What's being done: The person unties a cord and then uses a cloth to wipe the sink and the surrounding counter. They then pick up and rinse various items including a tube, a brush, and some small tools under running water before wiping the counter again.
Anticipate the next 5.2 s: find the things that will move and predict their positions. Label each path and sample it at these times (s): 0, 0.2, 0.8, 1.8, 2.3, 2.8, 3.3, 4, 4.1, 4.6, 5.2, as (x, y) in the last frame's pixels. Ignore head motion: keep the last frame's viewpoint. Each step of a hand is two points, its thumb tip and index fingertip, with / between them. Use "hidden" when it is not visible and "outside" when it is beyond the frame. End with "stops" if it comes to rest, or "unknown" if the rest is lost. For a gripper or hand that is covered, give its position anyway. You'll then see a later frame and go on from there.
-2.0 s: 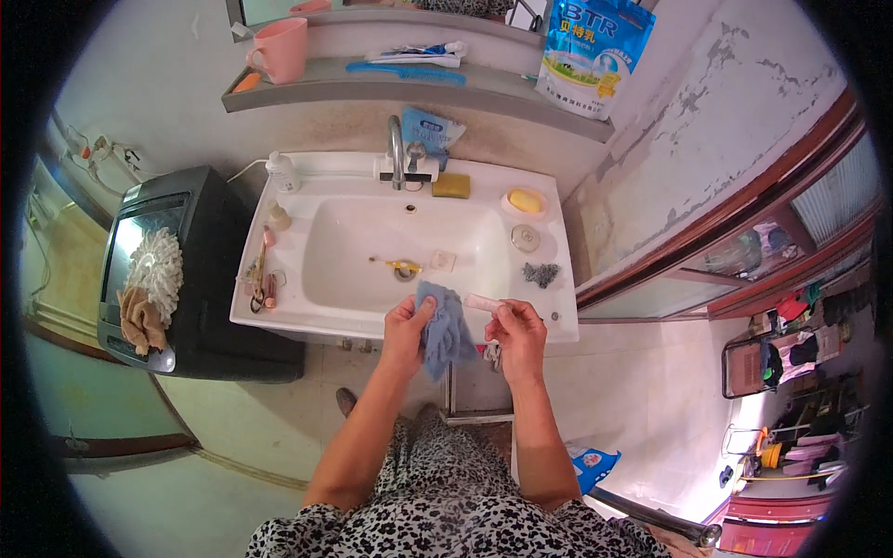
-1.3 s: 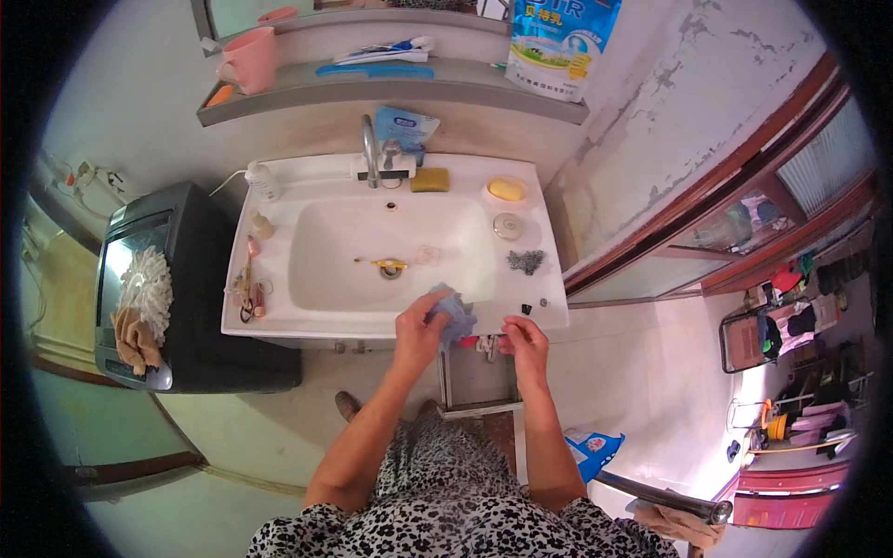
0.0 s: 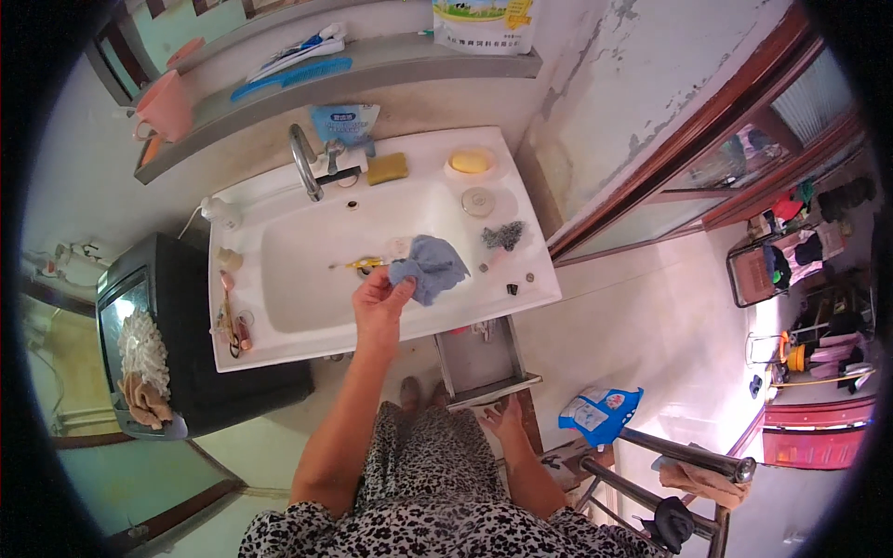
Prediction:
blue cloth: (430, 268) (399, 281) (341, 311) (303, 334) (282, 307) (311, 294) stops
vanity drawer: (481, 363) (482, 361) (479, 348) (479, 326) hidden hidden hidden hidden hidden hidden hidden
chrome faucet lever: (332, 156) (332, 156) (332, 156) (332, 156) (332, 156) (342, 152) (368, 144) stops
left hand: (410, 279)/(412, 273) (381, 290)/(382, 283) (322, 319)/(319, 308) (267, 345)/(262, 334) (256, 321)/(247, 307) (287, 298)/(300, 307) (354, 214)/(368, 214) (360, 232)/(350, 211) (355, 236)/(342, 216) (330, 255)/(328, 248) (238, 330)/(221, 328)
right hand: (512, 393)/(501, 396) (513, 385)/(498, 385) (510, 349)/(493, 346) (504, 296)/(485, 297) (464, 291)/(455, 307) (350, 176)/(362, 170) (389, 154)/(396, 153) (350, 211)/(346, 219) (338, 213)/(339, 224) (358, 184)/(355, 177) (378, 172)/(383, 141)

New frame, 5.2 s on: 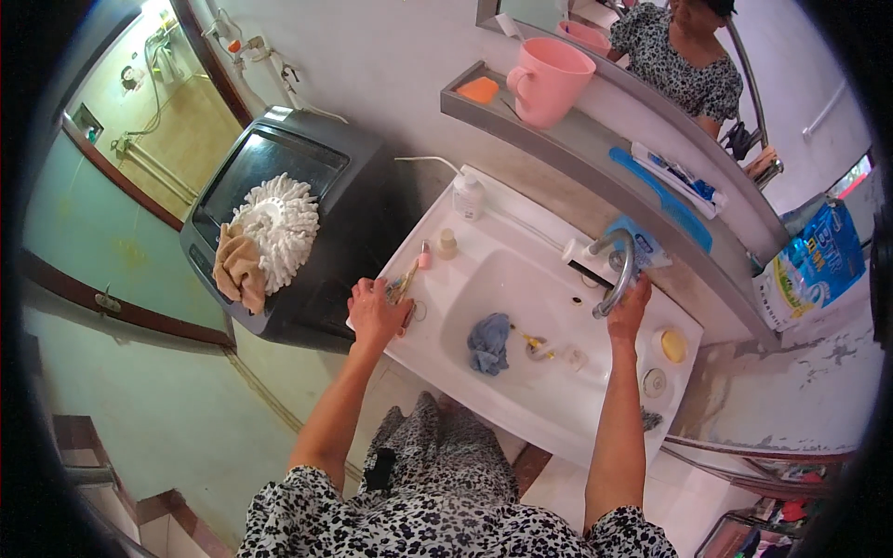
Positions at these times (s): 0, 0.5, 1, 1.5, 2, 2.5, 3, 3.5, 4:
thin wooden makeup brush: (410, 275) (410, 275) (410, 275) (410, 275) (420, 289) (463, 312) (536, 353) (592, 374) (571, 326)
small metal grooming tools: (393, 290) (394, 283) (397, 287) (391, 293) (376, 300) (415, 308) (490, 339) (585, 327) (542, 309)
small clear plastic packet: hidden hidden (568, 340) (442, 300) (422, 292) (467, 304) (535, 335) hidden hidden
left hand: (401, 300)/(385, 283) (395, 288)/(390, 280) (390, 291)/(391, 281) (393, 299)/(390, 284) (372, 301)/(373, 289) (411, 306)/(420, 291) (480, 307)/(504, 312) (589, 312)/(599, 314) (531, 290)/(548, 289)
right hand: (617, 292)/(641, 273) (585, 304)/(586, 297) (555, 338)/(554, 338) (441, 308)/(444, 309) (415, 292)/(422, 302) (460, 310)/(455, 307) (531, 339)/(533, 331) (607, 350)/(595, 359) (575, 309)/(576, 305)

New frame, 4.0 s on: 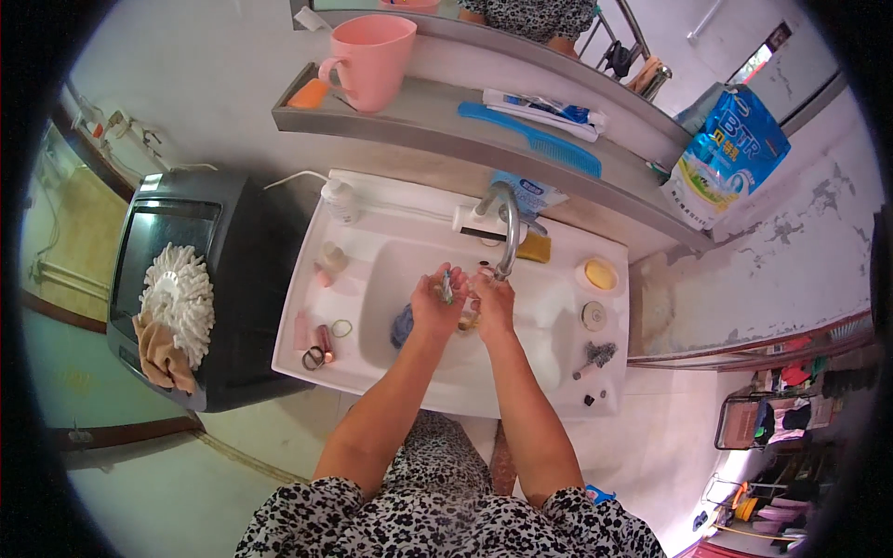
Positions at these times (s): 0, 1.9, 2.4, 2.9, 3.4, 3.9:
vanity drawer: hidden hidden hidden (506, 408) (531, 418) (525, 436)
thin wooden makeup brush: (479, 294) hidden hidden (562, 463) (527, 471) hidden
small clear plastic packet: hidden hidden hidden (534, 436) (510, 440) hidden
left hand: (430, 272)/(446, 265) (420, 331)/(420, 319) (439, 340)/(442, 325) (523, 417)/(535, 427) (507, 435)/(509, 440) (504, 401)/(502, 401)
right hand: (479, 275)/(480, 270) (469, 363)/(470, 347) (455, 432)/(442, 429) (512, 416)/(523, 395) (502, 449)/(509, 432) (494, 465)/(501, 448)

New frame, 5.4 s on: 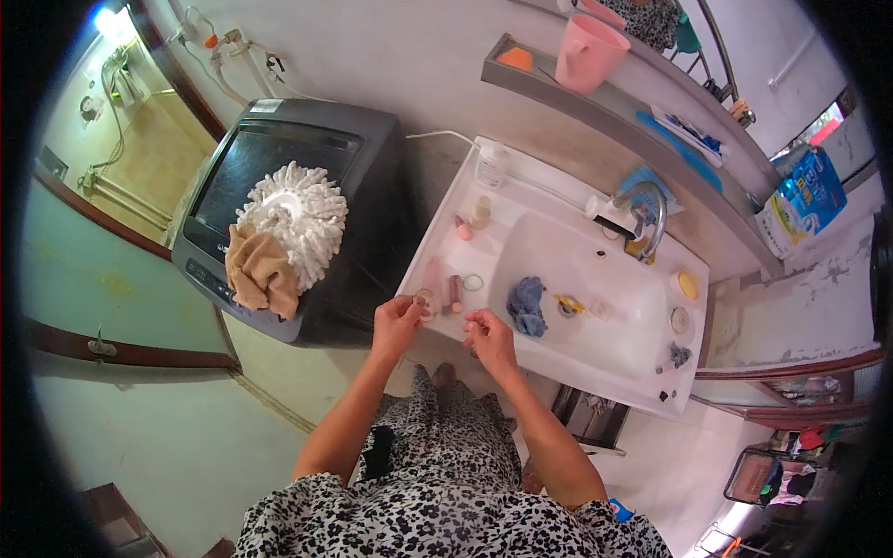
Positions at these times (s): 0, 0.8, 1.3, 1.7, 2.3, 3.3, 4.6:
dark hair ties: (421, 303) (537, 305) (596, 305) (596, 305) (596, 305) (596, 305) hidden
translucent pink bottle: (431, 275) (431, 275) (431, 275) (431, 267) (457, 273) (581, 285) hidden
rose-gold lip gloss tube: (455, 293) (455, 293) (455, 293) (455, 293) (487, 285) (590, 291) hidden
left hand: (419, 301)/(422, 302) (488, 320)/(498, 306) (429, 308)/(435, 308) (436, 283)/(425, 262) (455, 282)/(465, 277) (576, 258)/(595, 267) (592, 261)/(587, 249)
right hand: (471, 323)/(467, 319) (578, 322)/(574, 323) (587, 320)/(590, 329) (454, 304)/(465, 293) (500, 293)/(485, 286) (626, 229)/(632, 221) (607, 259)/(595, 250)

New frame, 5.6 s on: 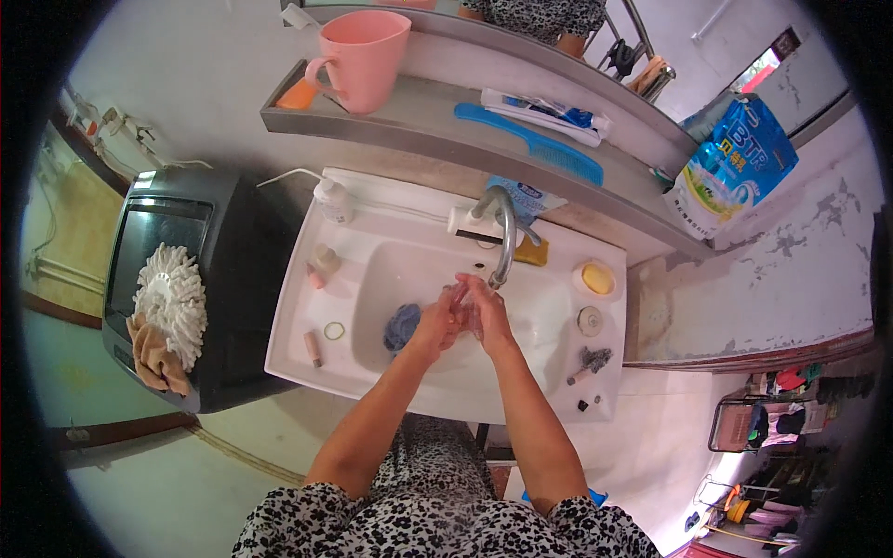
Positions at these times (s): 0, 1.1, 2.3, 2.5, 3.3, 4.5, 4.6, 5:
translucent pink bottle: (460, 307) (469, 318) (486, 318) (490, 317) (484, 312) (468, 329) (467, 330) (463, 324)
small pink bottle: (315, 276) (312, 276) hidden hidden (476, 295) (445, 326) (444, 326) (433, 317)
left hand: (449, 287)/(451, 315) (317, 271)/(303, 271) (507, 298)/(496, 300) (479, 288)/(476, 291) (465, 291)/(467, 283) (170, 353)/(152, 347) (161, 353)/(146, 347) (153, 397)/(139, 378)
right hand: (468, 282)/(461, 288) (466, 286)/(462, 287) (519, 286)/(508, 282) (501, 284)/(486, 281) (491, 273)/(478, 269) (454, 301)/(455, 292) (452, 301)/(452, 292) (468, 287)/(450, 286)

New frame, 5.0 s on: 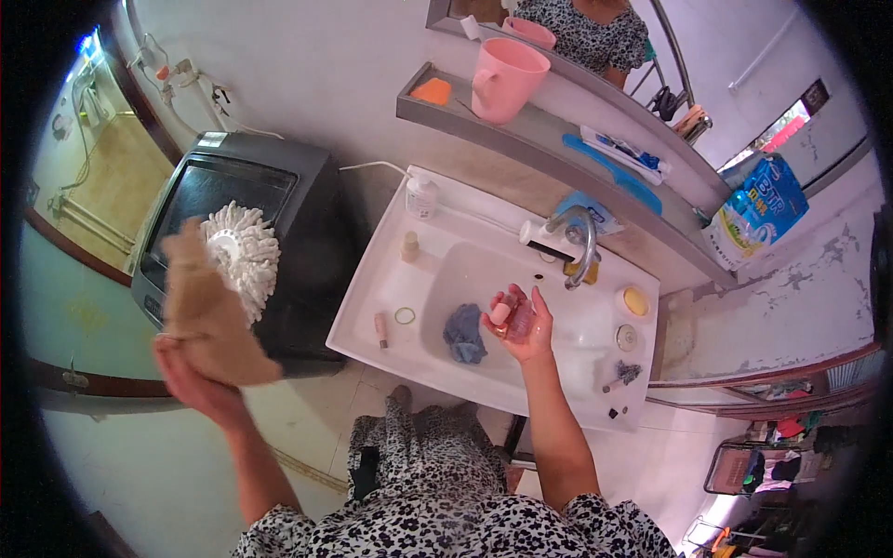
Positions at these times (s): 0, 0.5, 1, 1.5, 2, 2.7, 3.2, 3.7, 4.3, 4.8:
tan cloth: (209, 310) (494, 291) (483, 295) (486, 305) (497, 309) (508, 340) (514, 329) (513, 361) (520, 371) (500, 377)
translucent pink bottle: (520, 322) (510, 324) (497, 326) hidden hidden (535, 332) (534, 314) (539, 331) (538, 396) hidden
small pink bottle: (501, 311) hidden hidden hidden (521, 330) (549, 347) (532, 335) (544, 351) (543, 412) hidden
left hand: (204, 350)/(190, 328) (508, 316)/(495, 296) (472, 305)/(491, 293) (496, 315)/(488, 304) (509, 330)/(505, 315) (515, 348)/(507, 326) (523, 348)/(510, 320) (522, 353)/(514, 324) (523, 353)/(520, 346) (492, 360)/(491, 346)
right hand: (529, 290)/(513, 287) (524, 306)/(492, 288) (518, 302)/(498, 288) (513, 315)/(509, 301) (543, 310)/(523, 296) (560, 331)/(553, 309) (549, 319)/(531, 304) (564, 334)/(556, 318) (559, 398)/(557, 391) (531, 437)/(531, 433)

